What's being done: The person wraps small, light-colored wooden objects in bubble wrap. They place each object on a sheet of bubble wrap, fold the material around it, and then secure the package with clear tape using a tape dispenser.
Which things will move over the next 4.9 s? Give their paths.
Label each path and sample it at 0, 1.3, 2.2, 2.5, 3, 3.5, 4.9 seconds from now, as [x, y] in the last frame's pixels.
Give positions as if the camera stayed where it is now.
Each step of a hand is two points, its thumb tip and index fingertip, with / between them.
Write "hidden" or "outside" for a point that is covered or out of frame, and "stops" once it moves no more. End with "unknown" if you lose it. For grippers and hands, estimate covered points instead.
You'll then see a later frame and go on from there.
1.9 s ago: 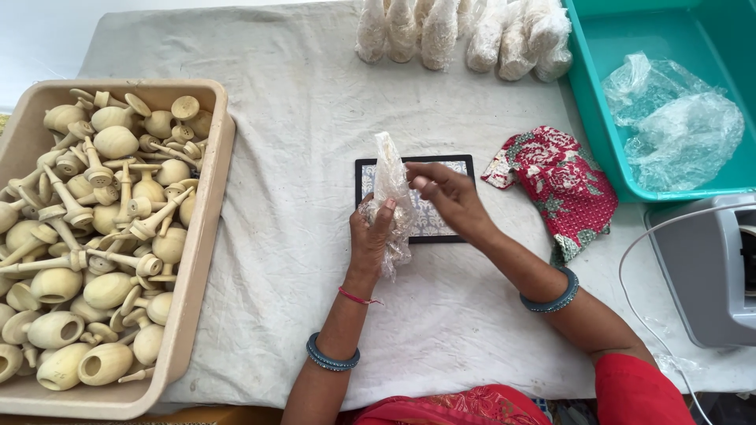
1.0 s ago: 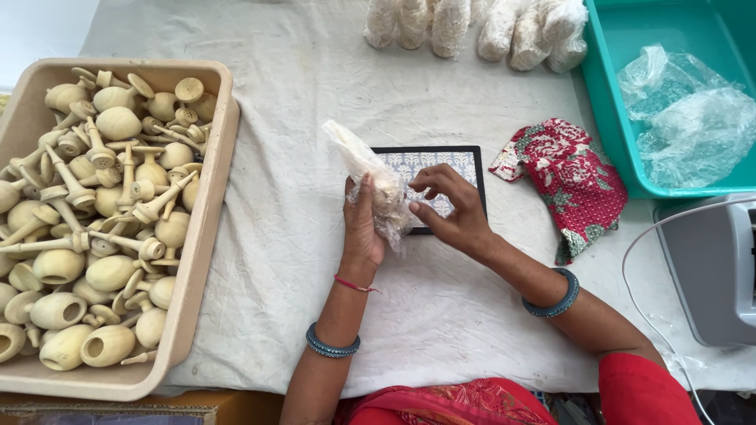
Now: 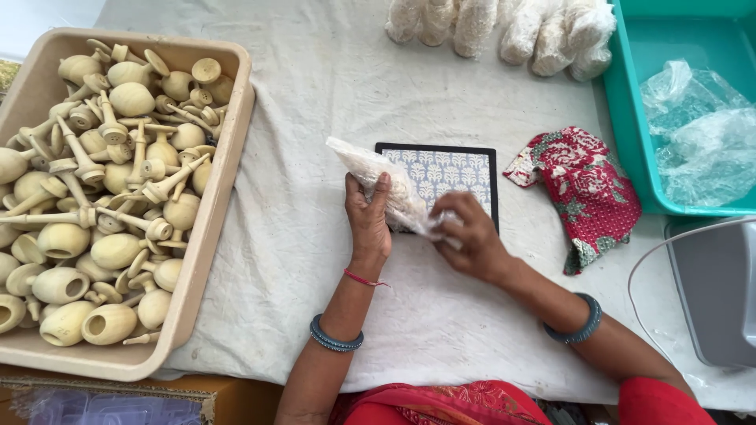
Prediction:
bubble-wrapped wooden piece: [384, 185] [411, 197] [418, 201] [420, 191] [410, 186] [419, 192] [435, 204]
left hand: [387, 177]/[375, 164] [424, 195]/[406, 163] [432, 196]/[413, 170] [432, 197]/[417, 170] [430, 196]/[405, 167] [432, 194]/[426, 182] [448, 207]/[445, 198]
right hand: [431, 227]/[436, 225] [429, 192]/[431, 189] [430, 191]/[423, 183] [432, 186]/[434, 182] [422, 203]/[418, 187] [430, 190]/[433, 186] [472, 199]/[474, 172]

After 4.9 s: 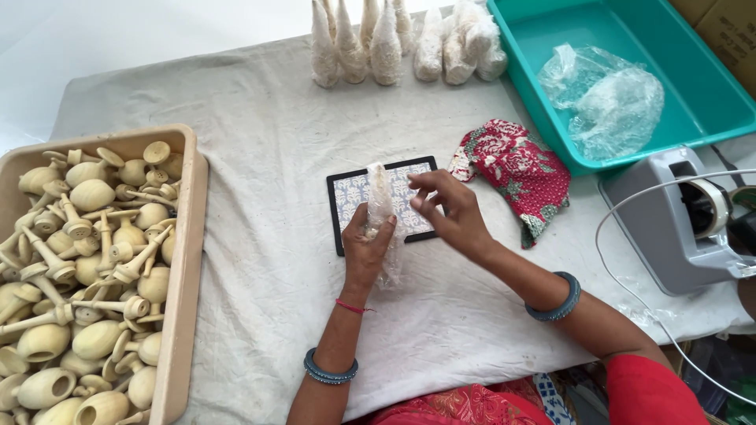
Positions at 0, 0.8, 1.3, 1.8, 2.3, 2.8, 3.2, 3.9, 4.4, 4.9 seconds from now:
bubble-wrapped wooden piece: [382, 218] [387, 214] [388, 212] [379, 210] [379, 213] [386, 213] [366, 198] [392, 203] [392, 208] [387, 206]
left hand: [394, 218]/[390, 211] [407, 223]/[376, 198] [385, 219]/[377, 196] [380, 213]/[380, 199] [382, 214]/[381, 202] [387, 213]/[387, 199] [374, 203]/[367, 191] [399, 203]/[394, 196] [399, 207]/[392, 199] [395, 207]/[388, 198]
right hand: [411, 206]/[406, 182] [384, 207]/[384, 198] [386, 210]/[393, 191] [391, 214]/[395, 209] [409, 227]/[388, 205] [417, 233]/[397, 211] [552, 337]/[545, 325] outside outside outside

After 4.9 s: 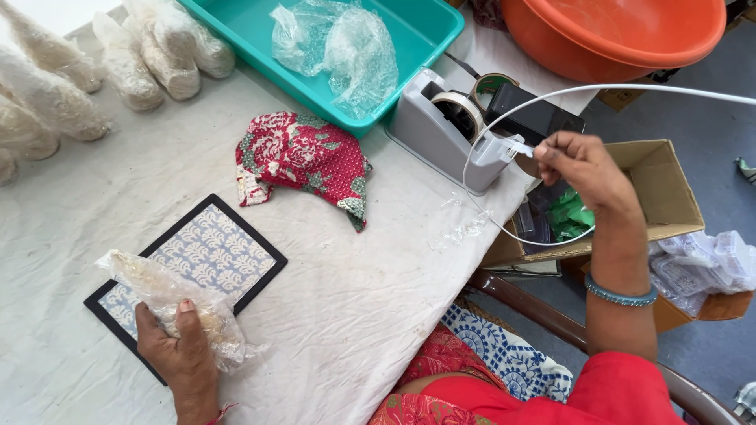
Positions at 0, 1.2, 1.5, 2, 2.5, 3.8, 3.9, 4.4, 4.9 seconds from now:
bubble-wrapped wooden piece: [175, 305] [198, 287] [181, 305] [196, 300] [205, 311] [147, 312] [149, 310] [134, 315] [137, 314]
strip of clear tape: [521, 148] [230, 314] [181, 305] [209, 288] hidden hidden hidden hidden hidden
left hand: [183, 301]/[172, 293] [205, 293]/[193, 287] [194, 300]/[180, 298] [202, 302]/[193, 294] [196, 317]/[203, 278] [140, 317]/[133, 285] [140, 317]/[130, 285] [126, 316]/[109, 293] [137, 312]/[112, 291]
right hand: [540, 150]/[538, 157] [235, 320]/[247, 308] [181, 306]/[201, 292] [210, 284]/[215, 270] [217, 290]/[219, 273] [203, 330]/[180, 297] [208, 321]/[191, 304] [224, 349]/[186, 314] [201, 324]/[186, 297]

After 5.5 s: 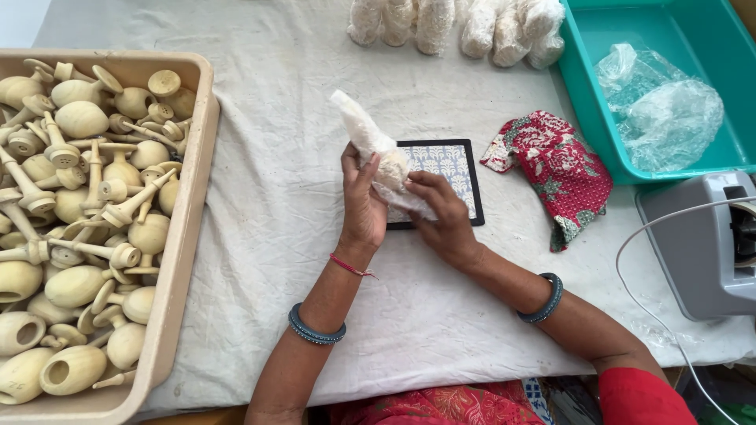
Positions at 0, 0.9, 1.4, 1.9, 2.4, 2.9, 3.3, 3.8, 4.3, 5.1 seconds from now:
bubble-wrapped wooden piece: [380, 158] [393, 154] [387, 148] [382, 150] [395, 151] [398, 155] [421, 140] [407, 149] [379, 144] [385, 142]
left hand: [373, 157]/[360, 137] [404, 192]/[375, 136] [402, 189]/[369, 132] [405, 182]/[370, 141] [414, 184]/[384, 149] [411, 191]/[397, 147] [402, 172]/[395, 141] [421, 182]/[413, 160] [400, 168]/[384, 150] [402, 170]/[386, 152]
right hand: [403, 217]/[404, 184] [446, 179]/[439, 157] [439, 186]/[437, 169] [426, 211]/[426, 207] [427, 202]/[437, 184] [407, 210]/[423, 187] [439, 181]/[449, 165] [436, 185]/[442, 163] [445, 190]/[449, 170] [443, 182]/[459, 157]

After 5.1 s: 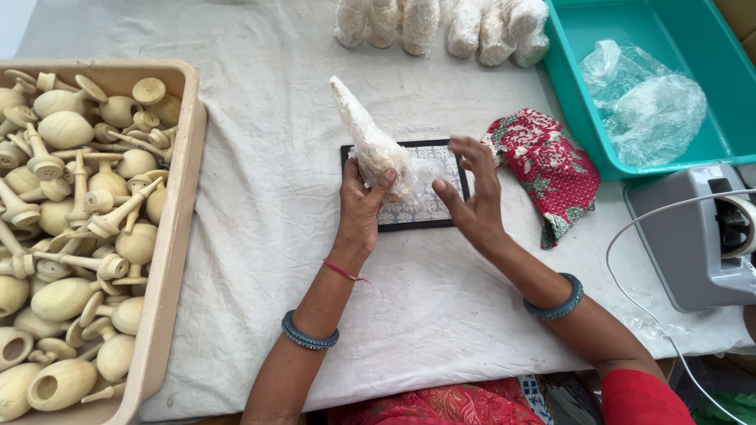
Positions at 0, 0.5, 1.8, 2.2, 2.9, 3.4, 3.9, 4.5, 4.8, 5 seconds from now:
bubble-wrapped wooden piece: [373, 144] [378, 148] [357, 153] [357, 154] [386, 138] [424, 134] [423, 142] [401, 177] [381, 182] [367, 181]
left hand: [391, 171]/[375, 154] [405, 180]/[386, 160] [393, 177]/[363, 147] [396, 181]/[361, 150] [397, 186]/[392, 160] [408, 188]/[406, 171] [393, 183]/[406, 181] [419, 203]/[432, 171] [408, 196]/[419, 179] [398, 194]/[407, 179]
right hand: [432, 181]/[447, 156] [414, 198]/[423, 192] [413, 201]/[414, 194] [413, 195]/[424, 175] [407, 205]/[411, 175] [422, 195]/[431, 189] [419, 196]/[431, 188] [440, 202]/[443, 194] [428, 198]/[426, 193] [418, 200]/[417, 169]

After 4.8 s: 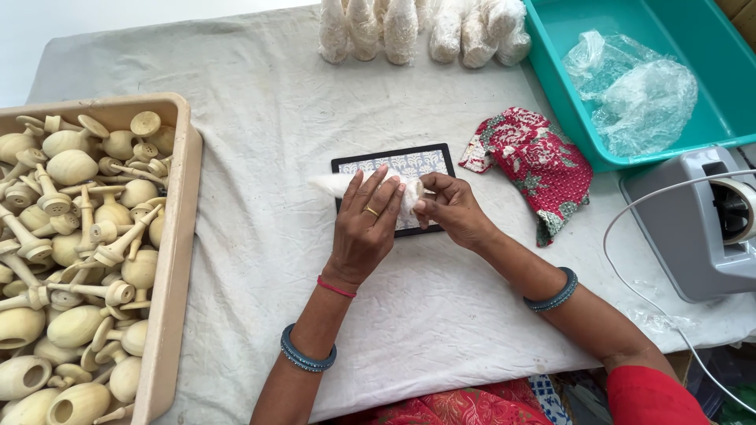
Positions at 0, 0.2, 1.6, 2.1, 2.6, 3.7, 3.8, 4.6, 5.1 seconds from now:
bubble-wrapped wooden piece: [371, 191] [359, 191] [363, 167] [360, 161] [358, 160] [370, 176] [373, 171] [350, 184] [340, 185]
left hand: [397, 203]/[406, 186] [389, 201]/[397, 186] [397, 197]/[379, 182] [390, 196]/[378, 172] [387, 192]/[369, 169] [401, 206]/[379, 179] [398, 205]/[374, 170] [394, 200]/[380, 187] [382, 196]/[370, 183]
right hand: [420, 202]/[419, 198] [410, 206]/[407, 175] [405, 207]/[404, 187] [400, 220]/[391, 204] [406, 206]/[407, 184] [402, 212]/[407, 187] [405, 207]/[409, 186] [405, 207]/[400, 184] [395, 218]/[391, 213]

